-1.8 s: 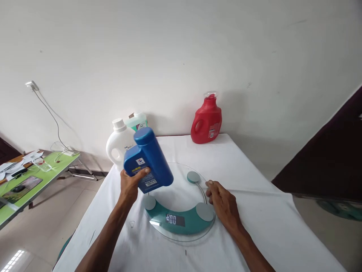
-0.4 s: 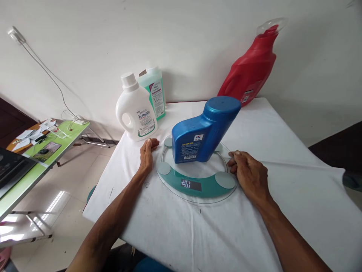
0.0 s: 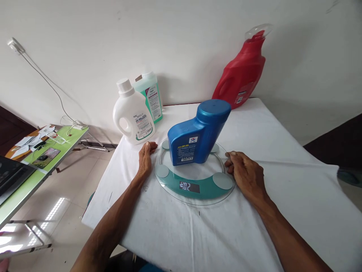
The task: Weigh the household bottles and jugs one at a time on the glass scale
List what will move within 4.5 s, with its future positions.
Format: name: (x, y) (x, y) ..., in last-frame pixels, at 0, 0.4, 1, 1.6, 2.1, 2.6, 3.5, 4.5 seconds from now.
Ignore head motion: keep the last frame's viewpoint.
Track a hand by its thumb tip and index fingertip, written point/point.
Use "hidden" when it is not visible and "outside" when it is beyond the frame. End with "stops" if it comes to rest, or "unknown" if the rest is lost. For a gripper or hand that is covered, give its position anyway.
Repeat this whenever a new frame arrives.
left hand: (147, 141)/(156, 145) (147, 141)/(156, 145) (148, 141)/(156, 145) (148, 142)/(156, 146) (149, 142)/(157, 146) (143, 140)/(152, 143) (151, 150)/(157, 147) (161, 152)/(162, 148)

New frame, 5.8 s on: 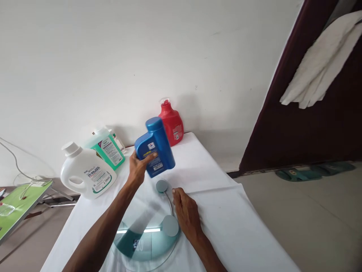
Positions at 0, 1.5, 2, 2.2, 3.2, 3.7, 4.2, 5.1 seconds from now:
blue motor oil bottle: (155, 150) (172, 138) stops
white detergent jug: (88, 172) (88, 172) (82, 176) (81, 178) (104, 187) (117, 190) (116, 185) (116, 185)
left hand: (157, 154)/(150, 149) (75, 185)/(52, 189) (76, 173)/(78, 179) (76, 173)/(76, 179) (87, 188)/(85, 200) (103, 190)/(102, 199) (85, 194)/(98, 200) (111, 201)/(110, 210)

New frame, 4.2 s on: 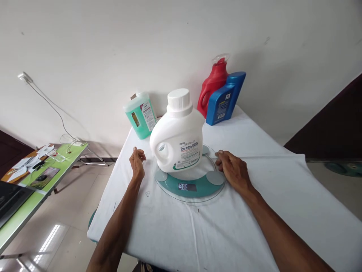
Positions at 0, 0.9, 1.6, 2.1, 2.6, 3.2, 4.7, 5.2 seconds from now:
left hand: (135, 144)/(143, 153) (155, 154)/(154, 162) stops

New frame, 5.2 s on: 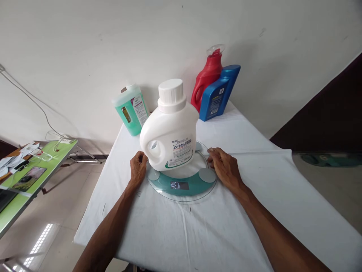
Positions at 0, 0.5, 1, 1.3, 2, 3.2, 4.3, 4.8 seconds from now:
white detergent jug: (170, 131) (170, 131) (170, 131) (170, 131) (171, 129) (214, 78) (227, 91) (221, 94)
left hand: (147, 155)/(145, 161) (147, 154)/(145, 161) (145, 152)/(145, 161) (137, 150)/(144, 162) (131, 145)/(143, 146) (183, 68)/(170, 96) (209, 83)/(202, 102) (127, 112)/(119, 115)
right hand: (210, 148)/(209, 158) (209, 148)/(209, 159) (209, 148)/(209, 159) (209, 148)/(210, 159) (210, 147)/(208, 158) (220, 146)/(214, 158) (215, 150)/(211, 159) (214, 149)/(211, 158)

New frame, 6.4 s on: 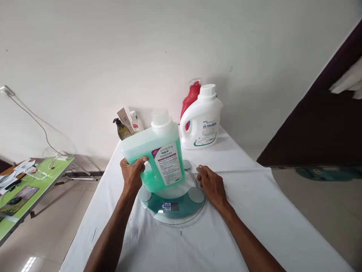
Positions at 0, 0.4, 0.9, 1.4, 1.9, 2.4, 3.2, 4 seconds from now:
translucent jug of green liquid: (156, 156) (159, 155) (161, 151) stops
left hand: (147, 155)/(136, 167) (147, 156)/(140, 167) (127, 163)/(134, 174) (135, 165)/(136, 177) (135, 165)/(137, 177) (136, 166)/(138, 177) stops

